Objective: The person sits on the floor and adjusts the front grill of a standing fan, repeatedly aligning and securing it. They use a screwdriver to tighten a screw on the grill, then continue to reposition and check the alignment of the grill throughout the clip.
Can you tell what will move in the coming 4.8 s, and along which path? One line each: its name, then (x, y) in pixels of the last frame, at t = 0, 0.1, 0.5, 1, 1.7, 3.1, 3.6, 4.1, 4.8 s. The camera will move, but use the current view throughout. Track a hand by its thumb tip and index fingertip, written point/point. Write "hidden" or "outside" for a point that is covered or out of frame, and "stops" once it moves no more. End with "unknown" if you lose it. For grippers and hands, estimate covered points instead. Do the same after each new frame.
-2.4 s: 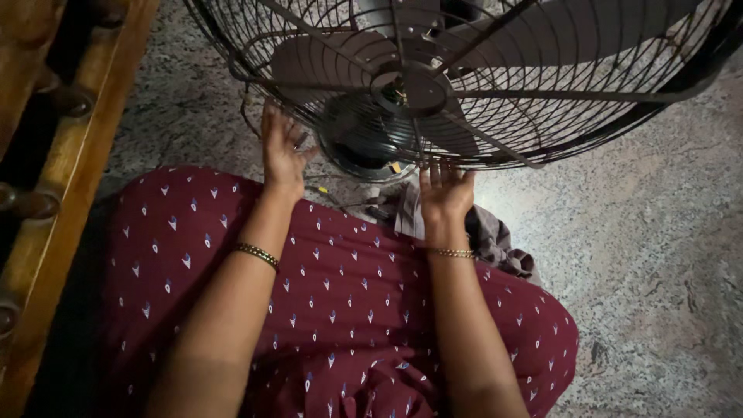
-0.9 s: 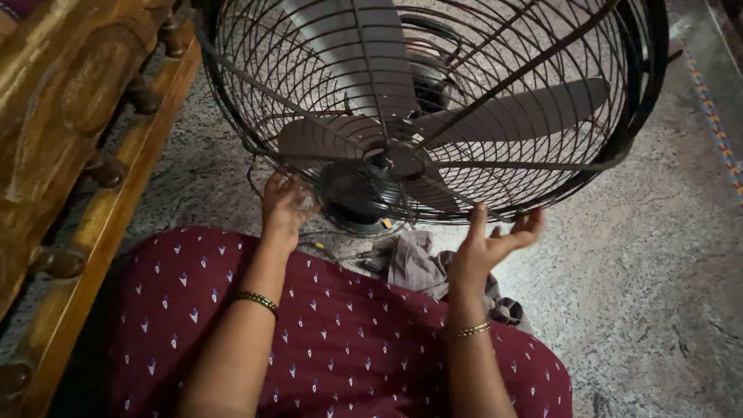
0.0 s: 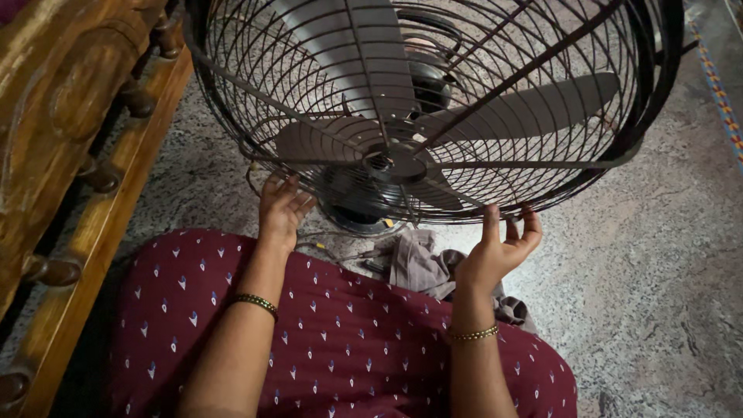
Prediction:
round black wire front fan grill: (395, 161) (397, 163) (399, 162) (395, 159) (398, 165) (388, 166) (384, 172) (386, 167) (398, 157)
left hand: (295, 183)/(287, 172) (294, 189)/(283, 170) (297, 182)/(285, 166) (223, 150)/(198, 141) outside (181, 30)/(183, 30) (164, 83)/(182, 78) (205, 130)/(224, 128) (197, 108)/(216, 135)
right hand: (491, 209)/(525, 207) (493, 209)/(527, 208) (497, 210)/(528, 209) (496, 207)/(526, 207) (496, 207)/(524, 207) (498, 201)/(522, 207) (499, 199)/(522, 205) (502, 199)/(525, 203) (514, 196)/(532, 199)

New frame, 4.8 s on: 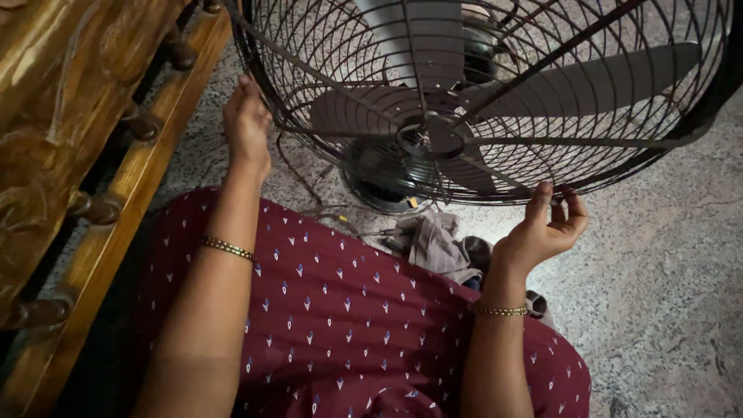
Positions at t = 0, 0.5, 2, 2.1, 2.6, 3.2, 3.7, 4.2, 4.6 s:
round black wire front fan grill: (431, 137) (432, 138) (413, 142) (415, 142) (412, 142) (380, 125) (368, 124) (346, 115) (338, 110)
left hand: (241, 76)/(256, 104) (241, 79)/(260, 97) (270, 93)/(242, 58) (270, 88)/(242, 56) (266, 88)/(241, 64) (259, 113)/(254, 107) (258, 123)/(267, 118) (254, 128)/(271, 126) (255, 125)/(276, 134)
right hand: (547, 186)/(566, 191) (549, 188)/(568, 193) (490, 202)/(499, 204) (479, 204)/(490, 205) (468, 203)/(481, 204) (487, 205)/(520, 206) (493, 210)/(528, 211) (502, 209)/(547, 210) (515, 210)/(551, 204)

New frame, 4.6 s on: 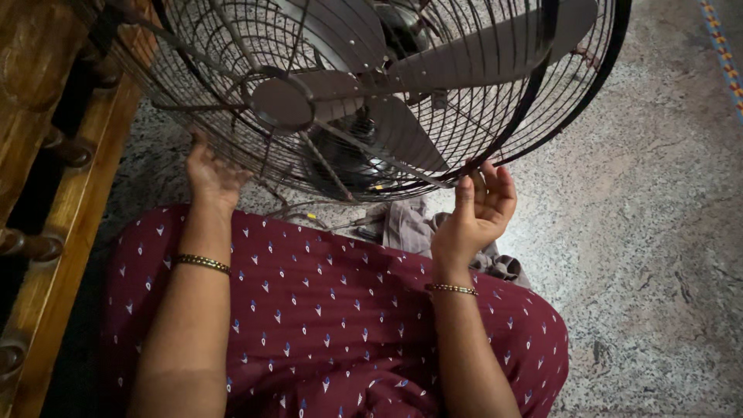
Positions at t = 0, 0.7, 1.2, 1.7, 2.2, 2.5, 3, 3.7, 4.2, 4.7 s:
round black wire front fan grill: (281, 102) (285, 102) (319, 120) (331, 151) (347, 169) (349, 170) (345, 176) (396, 194) (447, 191) (436, 188)
left hand: (199, 129)/(225, 136) (205, 133)/(231, 140) (212, 140)/(222, 138) (189, 132)/(190, 130) (187, 141)/(163, 115) (188, 147)/(156, 123) (181, 161)/(164, 153) (224, 148)/(156, 121) (244, 105)/(235, 69) (217, 94)/(212, 83)
right hand: (469, 181)/(503, 170) (483, 180)/(489, 167) (498, 179)/(511, 163) (502, 192)/(506, 179) (516, 204)/(503, 195) (518, 205)/(501, 197) (533, 184)/(515, 184) (483, 205)/(472, 206) (481, 217)/(474, 209) (498, 210)/(491, 211)

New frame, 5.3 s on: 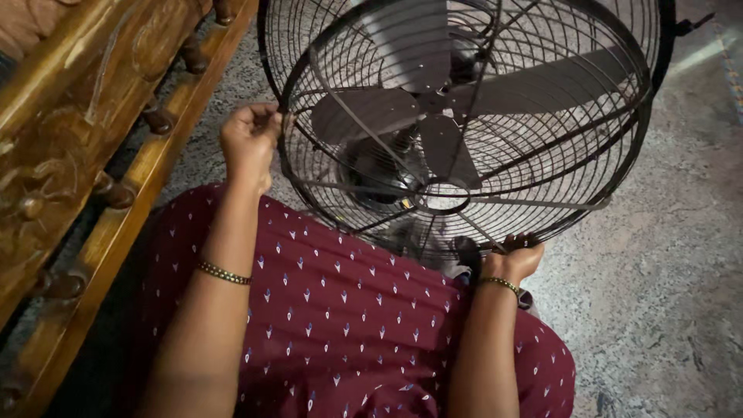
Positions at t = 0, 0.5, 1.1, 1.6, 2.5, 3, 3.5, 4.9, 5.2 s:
round black wire front fan grill: (442, 194) (408, 171) (390, 165) (377, 163) (417, 140) (423, 131) (426, 134) (408, 138) (414, 141)
left hand: (279, 118)/(276, 113) (235, 104)/(224, 90) (218, 98)/(218, 79) (211, 96)/(204, 81) (239, 91)/(228, 65) (243, 75)/(239, 55) (244, 80)/(242, 68) (243, 66)/(244, 61) (245, 73)/(242, 59)
right hand: (541, 237)/(531, 225) (545, 215)/(531, 220) (524, 204)/(526, 202) (534, 201)/(531, 194) (597, 167)/(595, 162) (591, 160)/(592, 151) (596, 162)/(593, 162) (587, 171)/(585, 170) (594, 174)/(593, 175)

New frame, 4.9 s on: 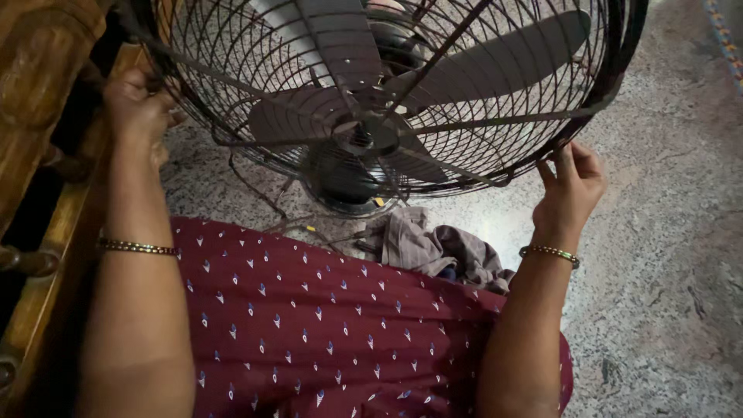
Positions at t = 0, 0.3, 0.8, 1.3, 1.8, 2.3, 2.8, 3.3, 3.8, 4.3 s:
round black wire front fan grill: (367, 135) (375, 137) (378, 143) (377, 151) (378, 155) (379, 156) (381, 157) (384, 158) (383, 161) (384, 145)
left hand: (175, 83)/(174, 77) (179, 90)/(171, 75) (185, 100)/(177, 87) (189, 110)/(182, 94) (183, 106)/(181, 96) (184, 120)/(179, 104) (187, 108)/(180, 104) (187, 111)/(185, 97) (189, 115)/(179, 107) (173, 99)/(168, 96)
right hand: (567, 142)/(564, 141) (574, 144)/(574, 145) (571, 147)/(571, 150) (567, 153)/(565, 159) (564, 154)/(564, 158) (572, 151)/(569, 161) (574, 153)/(571, 162) (578, 151)/(574, 159) (576, 155)/(574, 166) (574, 148)/(571, 155)

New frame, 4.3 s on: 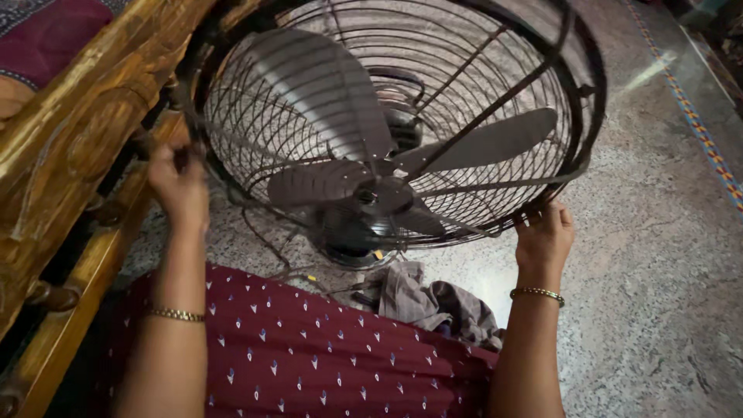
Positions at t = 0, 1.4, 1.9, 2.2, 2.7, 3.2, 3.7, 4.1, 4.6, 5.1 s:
left hand: (200, 149)/(196, 146) (206, 153)/(204, 141) (204, 162)/(193, 146) (204, 157)/(194, 146) (201, 143)/(197, 138) (209, 150)/(204, 140) (205, 139)/(204, 135) (208, 138)/(205, 132) (210, 135)/(209, 134) (208, 140)/(203, 137)
right hand: (552, 202)/(550, 207) (556, 190)/(552, 194) (557, 187)/(552, 195) (558, 189)/(554, 195) (555, 192)/(548, 194) (551, 196)/(547, 203) (553, 192)/(545, 193) stops

